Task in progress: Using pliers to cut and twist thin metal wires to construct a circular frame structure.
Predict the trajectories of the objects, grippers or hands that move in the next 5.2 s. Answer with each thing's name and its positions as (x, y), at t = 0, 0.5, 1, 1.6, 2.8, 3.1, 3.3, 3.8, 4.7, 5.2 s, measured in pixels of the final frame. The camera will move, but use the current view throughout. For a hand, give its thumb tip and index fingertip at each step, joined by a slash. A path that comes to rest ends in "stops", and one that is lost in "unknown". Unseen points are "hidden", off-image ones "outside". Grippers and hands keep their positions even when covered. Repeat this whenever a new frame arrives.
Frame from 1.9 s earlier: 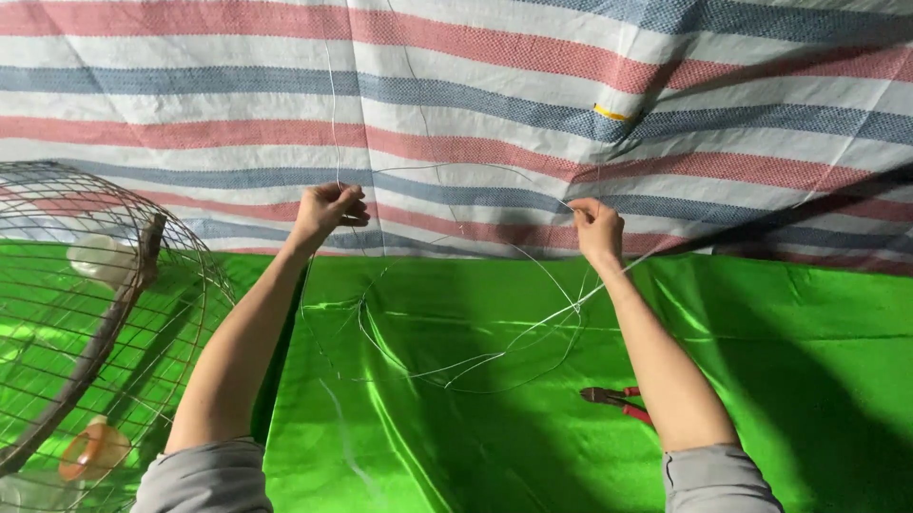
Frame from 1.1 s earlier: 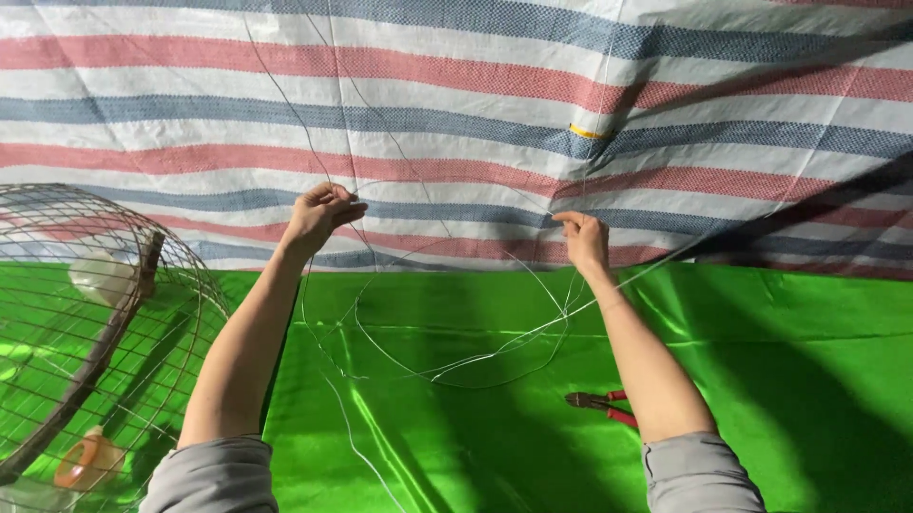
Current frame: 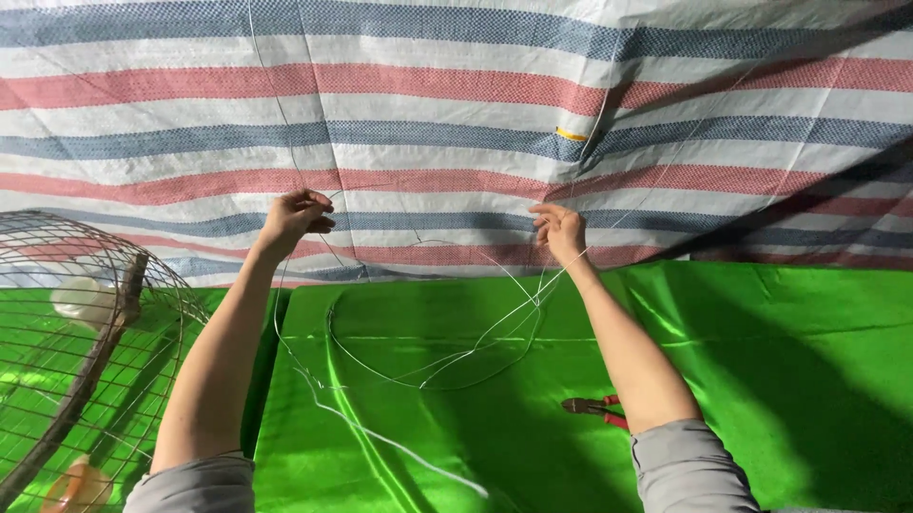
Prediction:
left hand: (324, 206)/(328, 201) (325, 209)/(325, 196) (333, 212)/(329, 197) (333, 211)/(329, 199) (320, 353)/(312, 327) (296, 326)/(322, 325) (289, 316)/(313, 317) (280, 299)/(304, 300) (279, 286)/(287, 279) (279, 287)/(282, 275)

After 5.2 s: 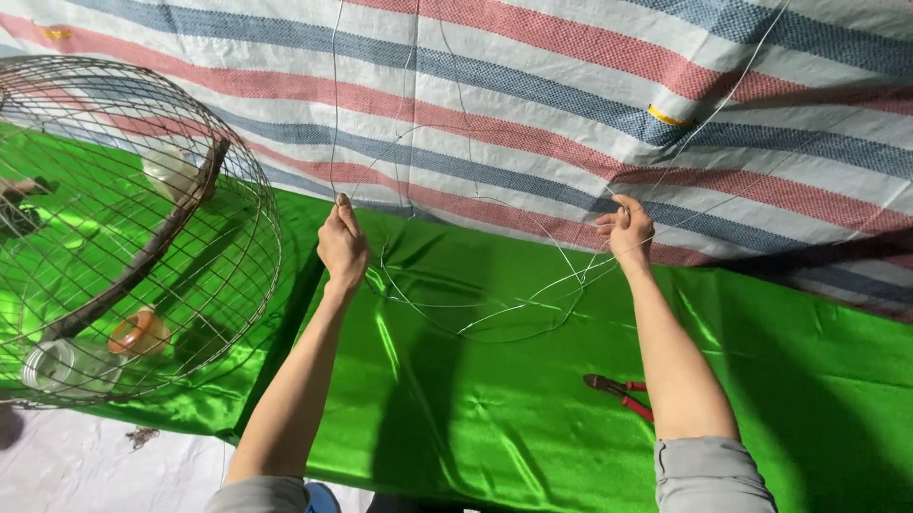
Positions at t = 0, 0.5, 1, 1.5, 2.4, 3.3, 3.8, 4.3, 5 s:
left hand: (345, 204)/(348, 194) (342, 200)/(357, 214) (348, 200)/(360, 211) (346, 199)/(359, 218) (344, 199)/(354, 227) (353, 198)/(365, 225) (351, 195)/(363, 225) (359, 191)/(373, 223) (333, 214)/(322, 205)
right hand: (623, 208)/(615, 197) (621, 209)/(614, 199) (616, 210)/(614, 200) (618, 209)/(618, 201) (625, 229)/(637, 215) (475, 304)/(468, 296) (444, 308)/(444, 299) (474, 299)/(469, 301) (475, 300)/(468, 300)

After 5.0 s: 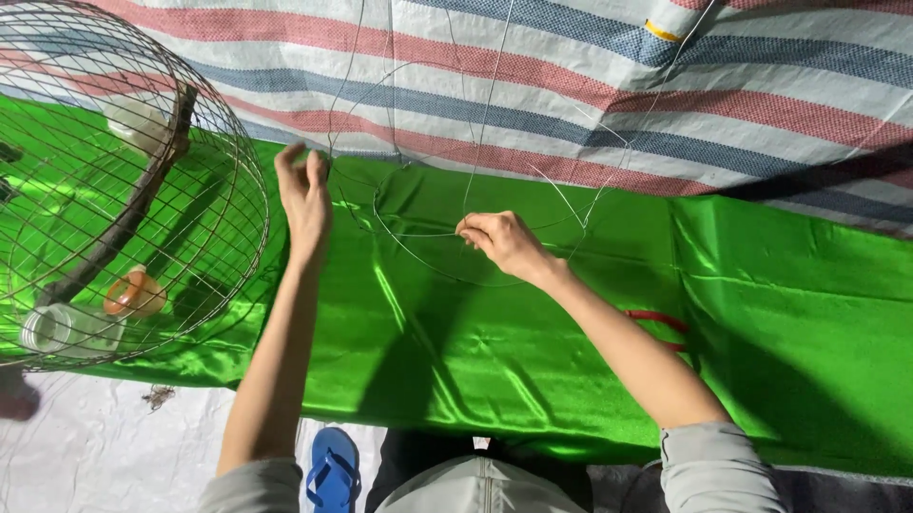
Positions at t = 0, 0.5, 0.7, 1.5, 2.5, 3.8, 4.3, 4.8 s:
red-handled pliers: (645, 322) (645, 322) (645, 322) (645, 322) (645, 322) (627, 323) (612, 314) (511, 270)
left hand: (313, 153)/(301, 145) (307, 197)/(299, 194) (399, 219)/(398, 208) (456, 240)/(460, 231) (466, 235)/(459, 229) (461, 229)/(463, 225) (468, 219)/(464, 232) (462, 221)/(453, 235)
right hand: (468, 236)/(462, 237) (468, 236)/(460, 238) (469, 238)/(457, 235) (471, 227)/(461, 230) (481, 221)/(455, 219) (649, 353)/(647, 308) (630, 329)/(623, 308) (519, 294)/(511, 267)

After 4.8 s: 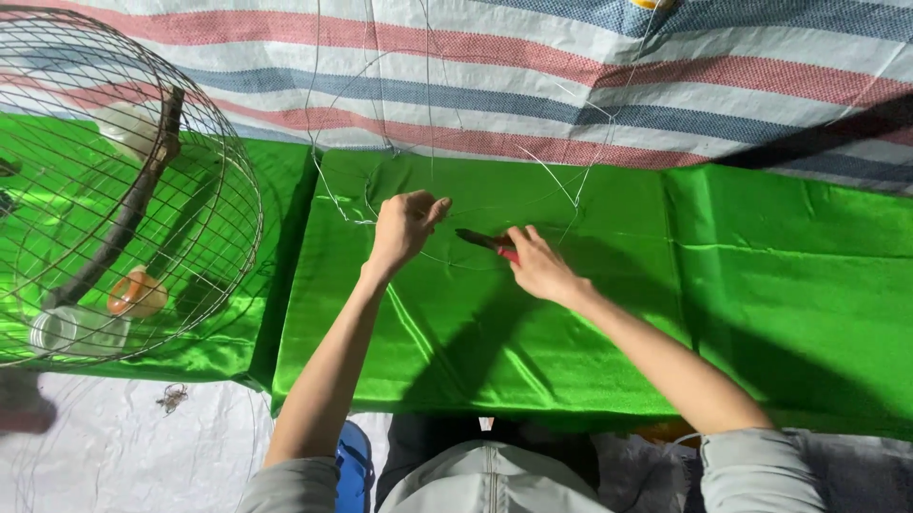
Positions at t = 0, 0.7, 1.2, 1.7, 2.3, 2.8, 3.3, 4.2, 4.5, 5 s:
red-handled pliers: (499, 245) (480, 221) (477, 217) (475, 212) (472, 210) (502, 242) (491, 183) (488, 189) stops
right hand: (512, 272)/(504, 246) (487, 237)/(492, 206) (468, 225)/(485, 202) (466, 217)/(482, 201) (469, 209)/(474, 193) (525, 265)/(510, 236) (496, 182)/(506, 161) (493, 183)/(496, 158) (488, 183)/(492, 164) (484, 182)/(487, 162)

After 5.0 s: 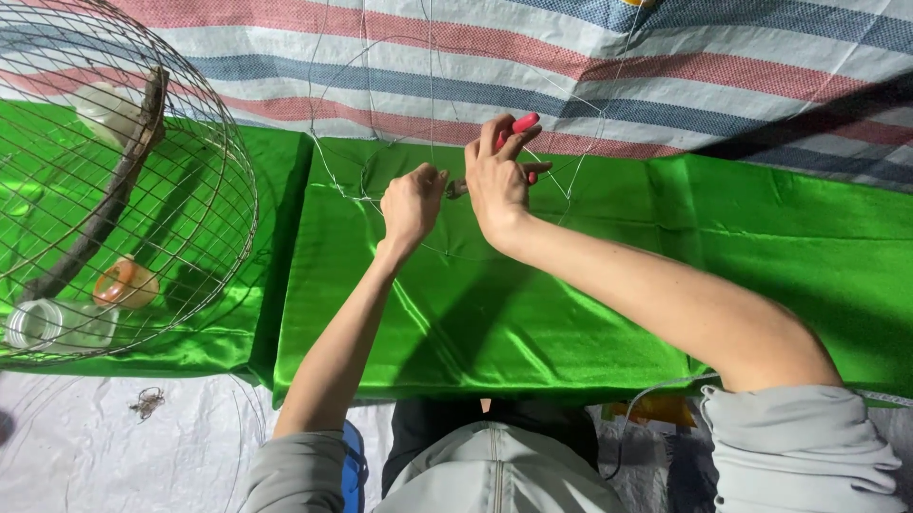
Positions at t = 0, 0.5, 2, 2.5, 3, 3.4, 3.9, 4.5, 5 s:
red-handled pliers: (495, 168) (487, 165) (479, 164) (483, 166) (474, 168) (473, 174) (486, 176) (501, 185) (503, 187)
right hand: (490, 161)/(492, 141) (482, 159)/(482, 138) (506, 159)/(484, 130) (478, 155)/(488, 134) (467, 151)/(477, 141) (470, 161)/(482, 149) (480, 183)/(485, 149) (489, 194)/(500, 157) (538, 206)/(505, 157)

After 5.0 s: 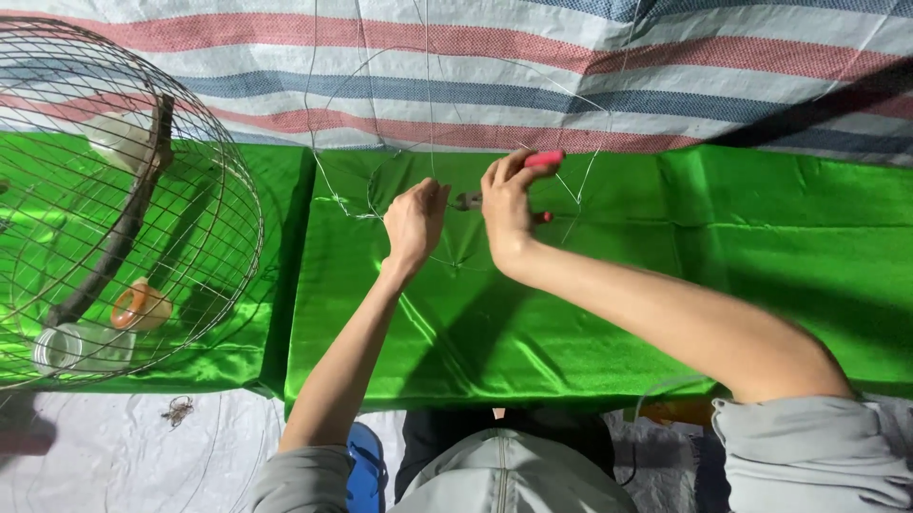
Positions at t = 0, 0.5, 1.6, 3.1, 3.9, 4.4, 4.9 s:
red-handled pliers: (504, 195) (486, 239) (471, 209) (462, 208) (457, 201) stops
left hand: (444, 188)/(440, 207) (443, 187)/(436, 204) (437, 188)/(429, 209) (434, 186)/(426, 207) (433, 179)/(428, 202) stops
right hand: (540, 213)/(503, 165) (504, 265)/(493, 235) (468, 216)/(471, 193) (457, 210)/(461, 194) (445, 200)/(454, 184) (443, 199)/(450, 189) (441, 199)/(445, 196)

